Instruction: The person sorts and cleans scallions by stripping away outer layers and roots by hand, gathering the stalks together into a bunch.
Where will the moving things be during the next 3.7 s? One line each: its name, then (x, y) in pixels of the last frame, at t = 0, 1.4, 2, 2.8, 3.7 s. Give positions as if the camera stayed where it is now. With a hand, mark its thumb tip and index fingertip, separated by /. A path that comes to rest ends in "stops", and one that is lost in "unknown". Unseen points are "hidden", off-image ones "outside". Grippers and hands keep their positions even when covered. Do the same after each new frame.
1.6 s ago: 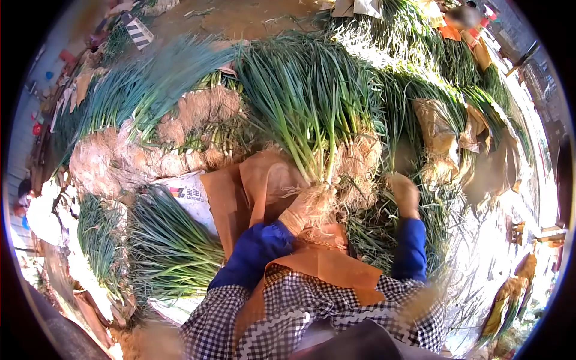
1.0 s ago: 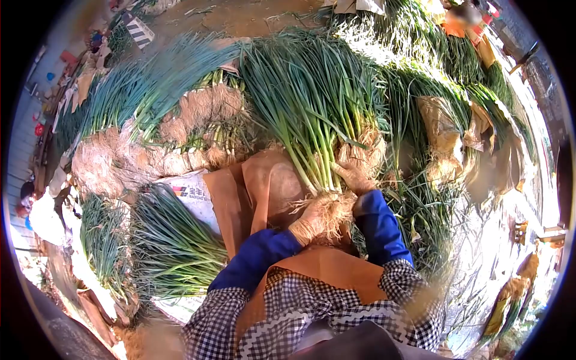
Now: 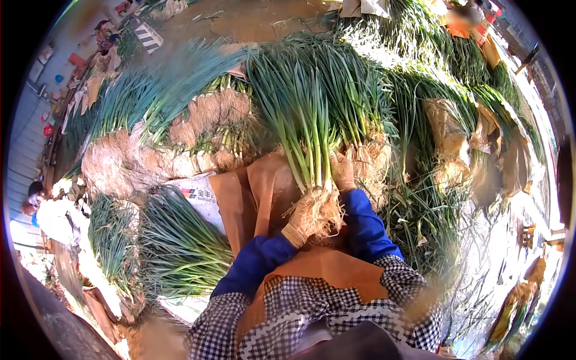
left hand: (314, 192)/(325, 190) (337, 204)/(336, 188) (324, 190)/(336, 185) (334, 199)/(341, 192) (336, 201)/(341, 194)
right hand: (328, 156)/(326, 155) (336, 168)/(332, 160) (354, 176)/(345, 169) (339, 202)/(341, 205) (351, 206)/(358, 209)

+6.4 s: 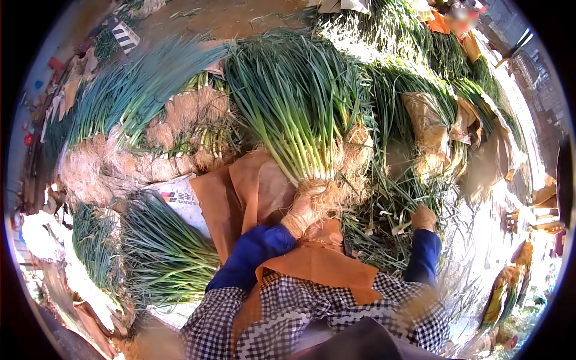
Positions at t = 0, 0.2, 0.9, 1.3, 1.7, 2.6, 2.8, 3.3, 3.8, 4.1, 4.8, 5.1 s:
bunch of scallions with roots: (295, 137) (294, 136) (294, 134) (291, 137) (268, 128) (290, 138) (293, 137) (290, 139) (293, 127) (258, 117) (278, 139) (281, 138)
left hand: (322, 187)/(329, 180) (320, 189)/(328, 182) (319, 192)/(326, 185) (317, 196)/(324, 187) (287, 175)/(290, 158) (311, 191)/(321, 183) (309, 191)/(323, 184) (309, 192)/(321, 186) (295, 185)/(312, 168) (275, 162)/(288, 143) (318, 192)/(321, 180) (318, 190)/(324, 177)
right hand: (405, 200)/(407, 203) (363, 169)/(363, 173) (315, 142)/(319, 143) (335, 132)/(335, 137) (339, 153)/(338, 151) (397, 207)/(399, 210) (337, 167)/(334, 165) (383, 150)/(375, 151) (354, 202)/(356, 200) (331, 125)/(341, 128) (368, 163)/(363, 170) (319, 151)/(314, 153)

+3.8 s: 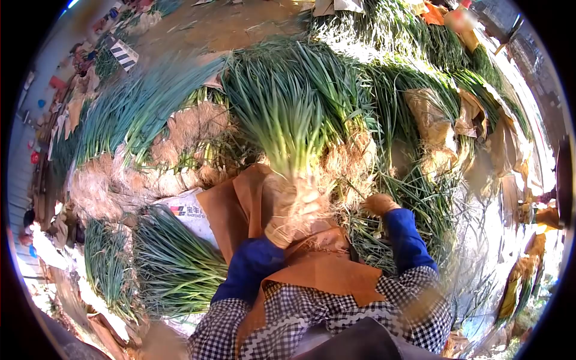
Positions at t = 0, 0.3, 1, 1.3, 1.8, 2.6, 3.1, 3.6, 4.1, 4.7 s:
bunch of scallions with roots: (288, 139) (253, 133) (278, 150) (281, 149) (281, 148) (282, 145) (274, 146) (279, 149) (284, 148) (284, 149)
left hand: (294, 197)/(310, 178) (272, 176)/(284, 156) (321, 201)/(324, 188) (320, 199)/(326, 186) (317, 198)/(326, 186) (300, 183)/(316, 177) (309, 194)/(318, 181) (323, 196)/(326, 189) stops
right hand: (360, 207)/(362, 205) (331, 131)/(341, 133) (370, 168)/(365, 175) (320, 159)/(316, 161) (323, 154)/(317, 155) (357, 157)/(361, 159) (337, 160)/(337, 165) (317, 162)/(325, 162) (362, 174)/(370, 176) (336, 192)/(341, 193)

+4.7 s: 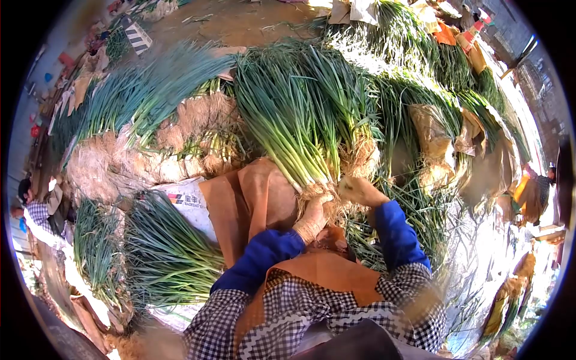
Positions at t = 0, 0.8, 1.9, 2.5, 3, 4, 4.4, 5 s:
bunch of scallions with roots: (293, 146) (297, 144) (296, 144) (295, 146) (300, 145) (299, 145) (272, 125) (292, 142)
left hand: (328, 194)/(330, 190) (326, 197)/(330, 191) (321, 192)/(329, 184) (318, 195)/(326, 190) (322, 193)/(333, 186) (314, 192)/(326, 184) (271, 154)/(283, 148) (310, 190)/(324, 181)
right hand: (340, 191)/(345, 193) (335, 154)/(337, 155) (389, 211)/(387, 214) (336, 200)/(335, 194) (338, 157)/(330, 157) (334, 192)/(331, 192) (364, 188)/(368, 188) (346, 166)/(337, 164)

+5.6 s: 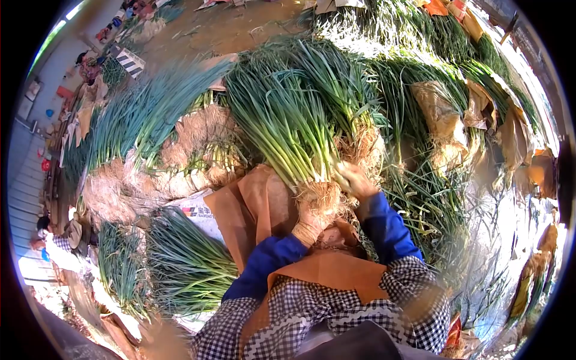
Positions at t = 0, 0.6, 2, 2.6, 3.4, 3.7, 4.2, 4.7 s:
bunch of scallions with roots: (293, 146) (294, 144) (274, 129) (285, 140) (293, 147) (298, 149) (303, 143) (300, 147)
left hand: (317, 194)/(327, 183) (312, 194)/(328, 181) (279, 169)/(298, 152) (295, 180)/(312, 168) (315, 192)/(333, 179) (325, 195)/(340, 188) (321, 192)/(337, 186) (318, 192)/(332, 182)
right hand: (341, 166)/(333, 166) (336, 151)/(340, 151) (345, 126)/(352, 120) (362, 144)/(363, 146) (342, 147)/(341, 145) (340, 147)/(352, 137) (335, 158)/(340, 158) (401, 173)/(405, 164)

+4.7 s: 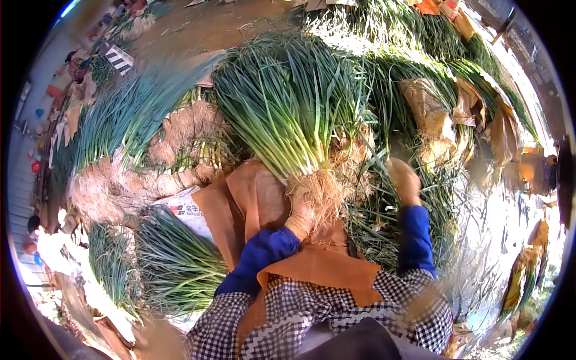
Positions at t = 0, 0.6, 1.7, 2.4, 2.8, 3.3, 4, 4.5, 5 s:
bunch of scallions with roots: (288, 142) (285, 141) (283, 137) (289, 137) (288, 136) (288, 139) (286, 135) (290, 130) (291, 131)
left hand: (306, 188)/(321, 177) (305, 185)/(321, 173) (299, 178)/(318, 169) (296, 184)/(313, 171) (293, 181)/(311, 169) (289, 183)/(306, 173) (291, 179)/(305, 171) (293, 179)/(307, 173) (295, 175)/(312, 171)
right hand: (390, 168)/(394, 159) (394, 188)/(385, 182) (347, 176)/(346, 154) (343, 171)/(340, 162) (364, 193)/(364, 188) (327, 181)/(322, 175) (318, 151)/(313, 150) (311, 156)/(307, 161) (348, 176)/(340, 177)

